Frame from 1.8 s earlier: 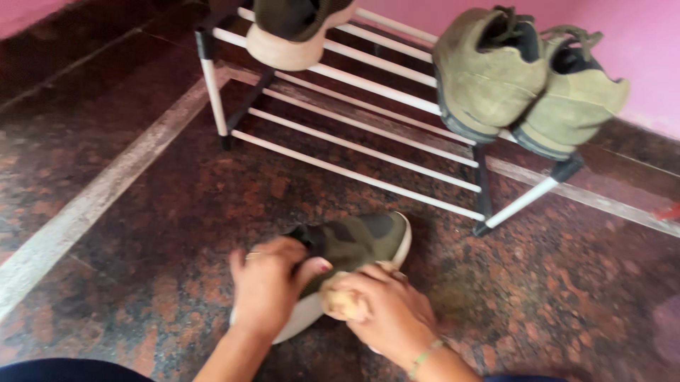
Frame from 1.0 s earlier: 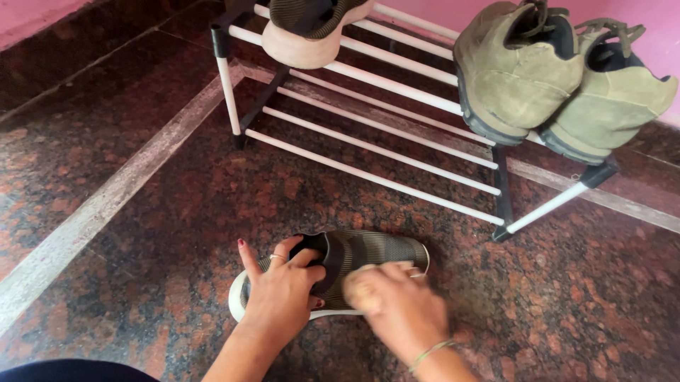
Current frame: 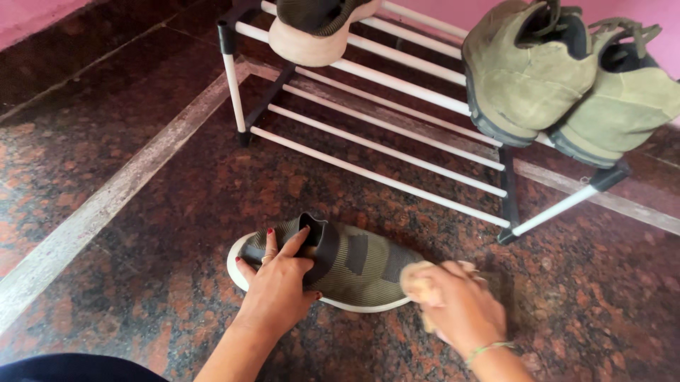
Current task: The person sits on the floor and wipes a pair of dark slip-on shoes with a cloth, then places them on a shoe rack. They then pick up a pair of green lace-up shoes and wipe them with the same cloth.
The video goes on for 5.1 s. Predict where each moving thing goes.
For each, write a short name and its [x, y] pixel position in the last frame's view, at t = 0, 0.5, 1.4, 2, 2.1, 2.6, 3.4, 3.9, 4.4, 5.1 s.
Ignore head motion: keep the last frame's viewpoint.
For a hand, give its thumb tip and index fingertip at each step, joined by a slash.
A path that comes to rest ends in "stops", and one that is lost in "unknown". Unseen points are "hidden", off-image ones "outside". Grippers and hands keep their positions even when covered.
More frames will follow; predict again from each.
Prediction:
dark olive slip-on shoe with white sole: [331, 265] [323, 268] [340, 284] [342, 280] [342, 281] [347, 280] [345, 280] [346, 278] [344, 269] [365, 273]
crumpled beige cloth: [425, 284] [334, 276] [383, 293] [365, 253] [367, 251] [424, 260] [423, 271] [418, 283] [361, 308] [369, 304]
left hand: [317, 301]/[315, 272] [330, 314]/[330, 278] [331, 309]/[325, 282] [336, 307]/[330, 286] [335, 306]/[330, 285] [335, 302]/[329, 282] [333, 302]/[325, 289] [336, 303]/[328, 277] [326, 299]/[324, 275] [312, 339]/[321, 245]
right hand: [427, 307]/[422, 282] [337, 307]/[330, 272] [389, 321]/[373, 291] [362, 278]/[357, 248] [365, 283]/[361, 255] [414, 272]/[420, 248] [413, 282]/[417, 261] [419, 311]/[411, 282] [359, 338]/[353, 304] [370, 325]/[366, 295]

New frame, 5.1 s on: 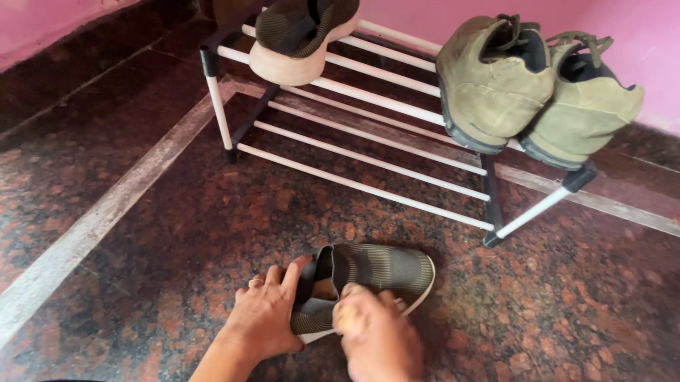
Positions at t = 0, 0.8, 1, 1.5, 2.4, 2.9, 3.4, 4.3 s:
dark olive slip-on shoe with white sole: [348, 282] [349, 282] [349, 288] [347, 284] [336, 269] [320, 299] [318, 297] [330, 302]
crumpled beige cloth: [353, 312] [316, 323] [399, 285] [366, 308] [383, 280] [350, 277] [380, 329] [412, 306]
left hand: [297, 350]/[305, 257] [328, 333]/[288, 246] [335, 344]/[301, 255] [301, 342]/[297, 257] [300, 296]/[303, 267] [261, 302]/[271, 272] [294, 298]/[282, 266] [319, 275]/[301, 284]
right hand: [354, 333]/[350, 304] [321, 352]/[308, 314] [390, 316]/[391, 278] [378, 342]/[361, 308] [383, 309]/[379, 278] [355, 305]/[351, 274] [389, 353]/[371, 325] [406, 329]/[406, 291]

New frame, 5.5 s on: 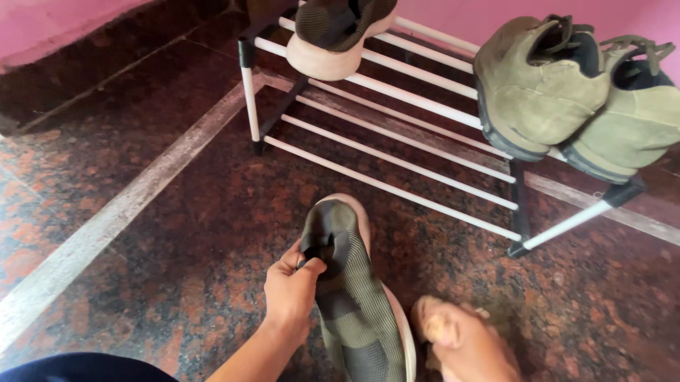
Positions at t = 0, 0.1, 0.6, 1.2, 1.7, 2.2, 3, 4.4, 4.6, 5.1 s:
dark olive slip-on shoe with white sole: [353, 292] [365, 290] [366, 298] [365, 330] [354, 321] [347, 295] [336, 271] [330, 265] [334, 261] [325, 261]
crumpled beige cloth: [438, 324] [449, 295] [381, 325] [405, 299] [415, 273] [336, 350] [302, 322] [394, 295] [362, 294] [378, 300]
left hand: [319, 261]/[310, 277] [326, 266]/[322, 278] [365, 283]/[362, 279] [362, 277]/[369, 272] [342, 267]/[345, 265] [322, 252]/[333, 255] [317, 244]/[316, 248] [333, 278]/[334, 269] [332, 271]/[336, 262] [332, 287]/[350, 256]
right hand: [438, 343]/[434, 308] [440, 320]/[442, 285] [380, 355]/[368, 310] [407, 328]/[402, 290] [409, 297]/[403, 262] [356, 368]/[349, 352] [302, 344]/[293, 318] [402, 322]/[394, 284] [364, 330]/[352, 292] [380, 327]/[376, 285]

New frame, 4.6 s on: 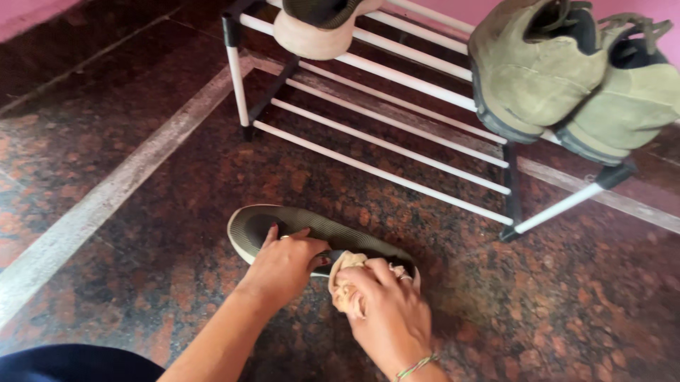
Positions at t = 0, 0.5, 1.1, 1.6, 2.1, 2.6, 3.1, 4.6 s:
dark olive slip-on shoe with white sole: [324, 249] [315, 250] [312, 258] [317, 258] [322, 260] [320, 265] [322, 270] [326, 267]
crumpled beige cloth: [353, 281] [368, 286] [396, 276] [424, 294] [441, 306] [409, 320] [399, 316] [445, 338]
left hand: [322, 260]/[326, 250] [322, 275]/[340, 245] [362, 292]/[344, 290] [351, 298]/[340, 278] [343, 308]/[352, 293] [359, 322]/[358, 307] [354, 342]/[351, 330] [380, 319]/[392, 287]
right hand: [355, 316]/[343, 279] [371, 313]/[366, 272] [389, 302]/[390, 272] [416, 319]/[408, 288] [435, 321]/[424, 297] [419, 345]/[403, 308] [401, 331]/[389, 304] [442, 350]/[437, 324]

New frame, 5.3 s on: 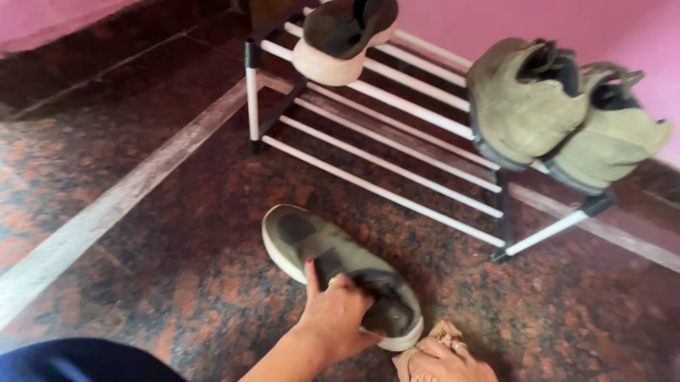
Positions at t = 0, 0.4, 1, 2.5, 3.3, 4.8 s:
dark olive slip-on shoe with white sole: [342, 274] [346, 277] [348, 286] [364, 313] [355, 319] [484, 211]
crumpled beige cloth: [430, 352] [413, 317] [427, 305] [427, 286] [405, 250] hidden
left hand: [373, 340]/[365, 311] [348, 318]/[361, 322] [347, 336]/[373, 342] [323, 348]/[327, 315] [311, 364]/[316, 328] [449, 261]/[439, 233]
right hand: [422, 365]/[419, 370] [408, 345]/[410, 315] [420, 331]/[420, 301] [436, 298]/[432, 291] [405, 273]/[402, 248] [442, 240]/[462, 213]

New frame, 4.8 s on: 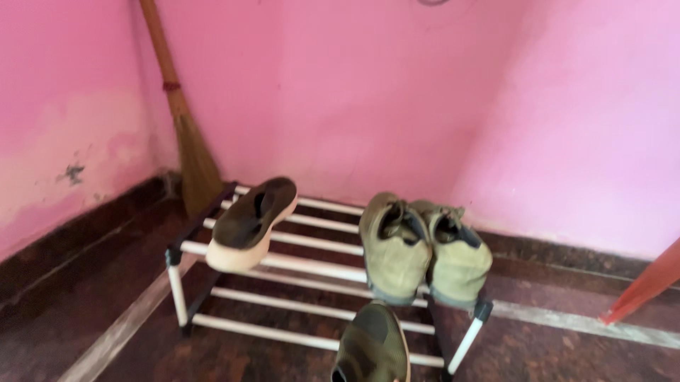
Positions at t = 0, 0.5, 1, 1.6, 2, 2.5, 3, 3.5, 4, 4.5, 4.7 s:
dark olive slip-on shoe with white sole: [372, 355] hidden hidden [333, 185] [325, 198] [325, 210] [324, 211] [320, 214] [299, 220] [295, 283] [297, 346]
dark olive slip-on shoe with white sole: [253, 223] [253, 223] [253, 223] [253, 223] [253, 223] [253, 223] [264, 214] [257, 214] [245, 217] [192, 276] [102, 368]

